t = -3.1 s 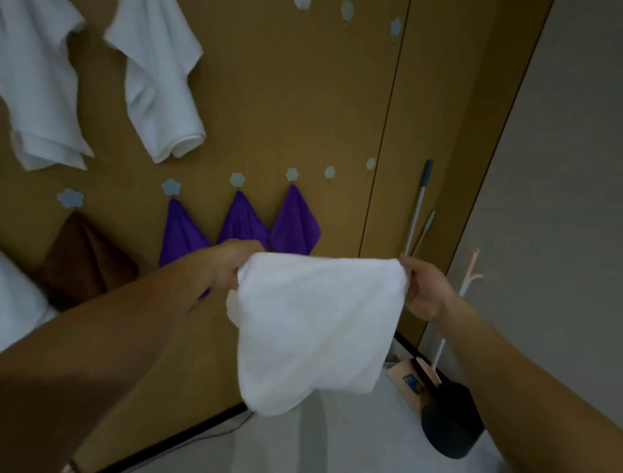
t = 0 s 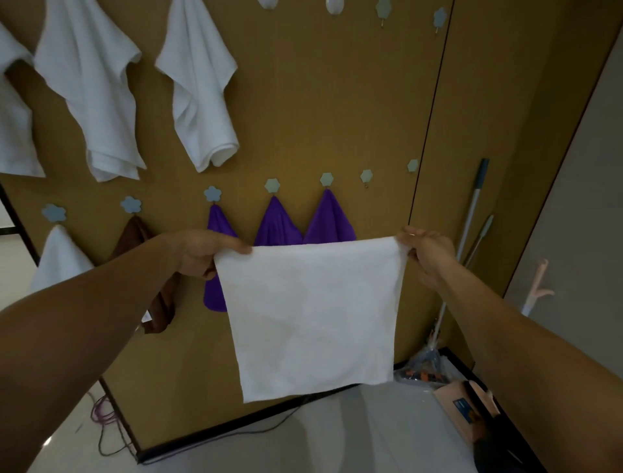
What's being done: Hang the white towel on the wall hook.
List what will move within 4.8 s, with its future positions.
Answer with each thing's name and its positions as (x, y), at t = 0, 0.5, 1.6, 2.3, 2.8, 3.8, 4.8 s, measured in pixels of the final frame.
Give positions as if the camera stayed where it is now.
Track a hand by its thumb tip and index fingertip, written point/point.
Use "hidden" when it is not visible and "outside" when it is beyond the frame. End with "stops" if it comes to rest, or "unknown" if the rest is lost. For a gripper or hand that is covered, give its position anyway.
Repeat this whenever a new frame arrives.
white towel: (313, 317) (314, 309) (350, 281) (310, 193) (301, 155) (275, 92) (279, 90)
left hand: (251, 256)/(248, 261) (259, 252)/(245, 257) (330, 188)/(318, 200) (281, 129)/(281, 136) (283, 62)/(275, 77) outside (262, 18)/(262, 13)
right hand: (397, 237)/(401, 231) (386, 264)/(401, 246) (374, 203)/(384, 213) (343, 126)/(342, 128) (304, 67)/(320, 72) outside (275, 4)/(274, 8)

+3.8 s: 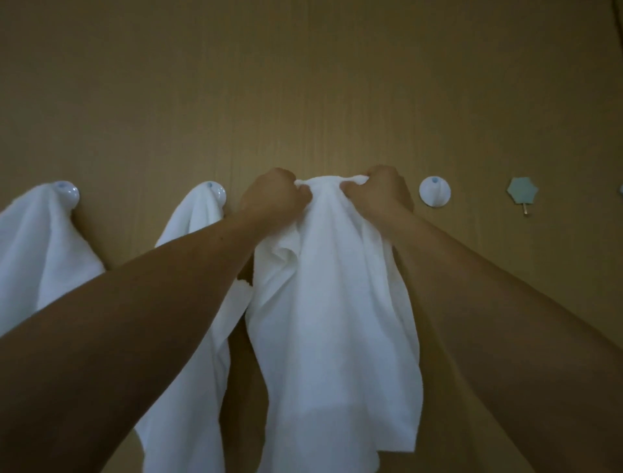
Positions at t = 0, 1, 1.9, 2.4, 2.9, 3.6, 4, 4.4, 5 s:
white towel: (334, 327) (340, 330) (340, 346) (336, 331) (336, 331) hidden hidden hidden hidden
left hand: (302, 185)/(293, 198) (313, 221)/(314, 214) (323, 246)/(299, 219) (347, 311)/(317, 257) outside unknown
right hand: (345, 183)/(356, 188) (335, 202)/(334, 206) (342, 249)/(352, 248) (381, 319)/(406, 291) outside unknown

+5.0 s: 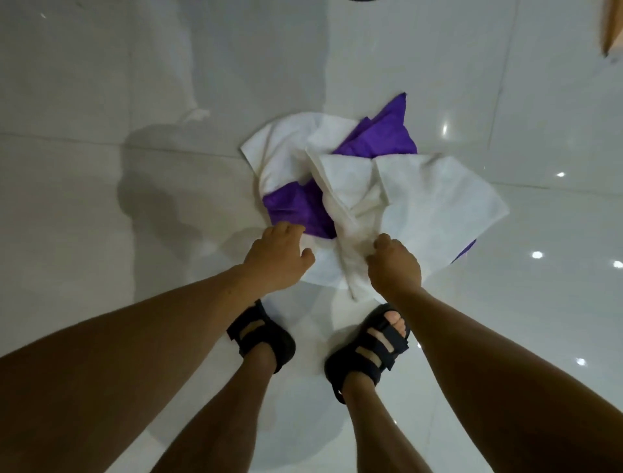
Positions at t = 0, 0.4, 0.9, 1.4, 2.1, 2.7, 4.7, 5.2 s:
white towel: (360, 210) (360, 210) (360, 210) (373, 214) hidden hidden hidden hidden
left hand: (310, 248)/(301, 230) (310, 224)/(298, 200) (310, 266)/(304, 245) (309, 264)/(301, 235) unknown
right hand: (377, 259)/(378, 251) (408, 249)/(403, 252) (374, 266)/(381, 255) (362, 262)/(371, 262) unknown

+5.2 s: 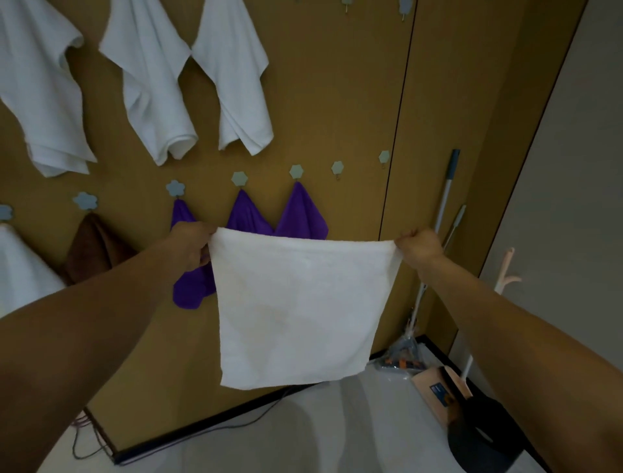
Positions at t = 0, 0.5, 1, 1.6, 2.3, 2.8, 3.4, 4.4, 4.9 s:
white towel: (300, 307) (303, 305) (294, 297) (321, 273) (320, 236) (309, 155) (304, 88) (293, 90) (294, 89)
left hand: (216, 228)/(216, 233) (210, 241)/(210, 244) (222, 224)/(225, 234) (268, 193)/(268, 190) (317, 159)/(307, 168) (297, 78)/(290, 89) outside outside (293, 3)/outside
right hand: (400, 236)/(400, 242) (403, 231)/(397, 242) (359, 237)/(375, 234) (381, 192)/(385, 186) (337, 160)/(349, 168) (325, 81)/(330, 89) outside/(325, 1) outside (305, 5)/(305, 5)

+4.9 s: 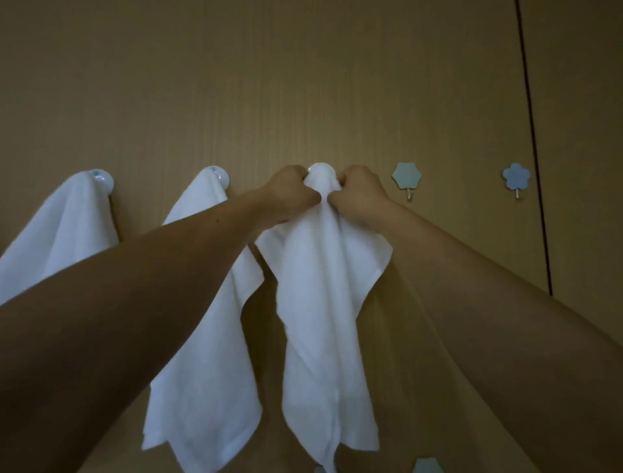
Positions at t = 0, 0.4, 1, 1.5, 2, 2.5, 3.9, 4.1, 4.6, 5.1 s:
white towel: (326, 307) (326, 324) (326, 320) (280, 318) stops
left hand: (314, 195)/(314, 189) (327, 212)/(331, 215) (318, 242)/(308, 205) (306, 308)/(304, 256) outside unknown
right hand: (334, 196)/(333, 196) (333, 203)/(335, 209) (352, 232)/(352, 217) (339, 303)/(375, 269) unknown

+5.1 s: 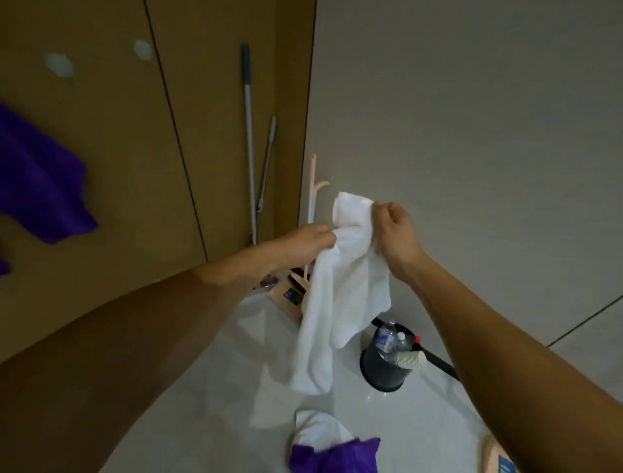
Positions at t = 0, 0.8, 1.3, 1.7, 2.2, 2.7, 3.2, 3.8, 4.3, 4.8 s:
white towel: (341, 283) (168, 407) hidden outside outside outside outside outside outside outside
left hand: (335, 243)/(329, 249) (222, 230)/(213, 225) outside/(35, 123) outside outside outside outside outside outside outside
right hand: (376, 204)/(374, 218) (205, 115)/(180, 107) (87, 194)/(75, 228) (25, 201)/(31, 216) (73, 169)/(134, 139) (167, 231)/(180, 205) (256, 252)/(262, 261) (137, 224)/(121, 263) (192, 225)/(188, 233) (174, 201)/(186, 210)

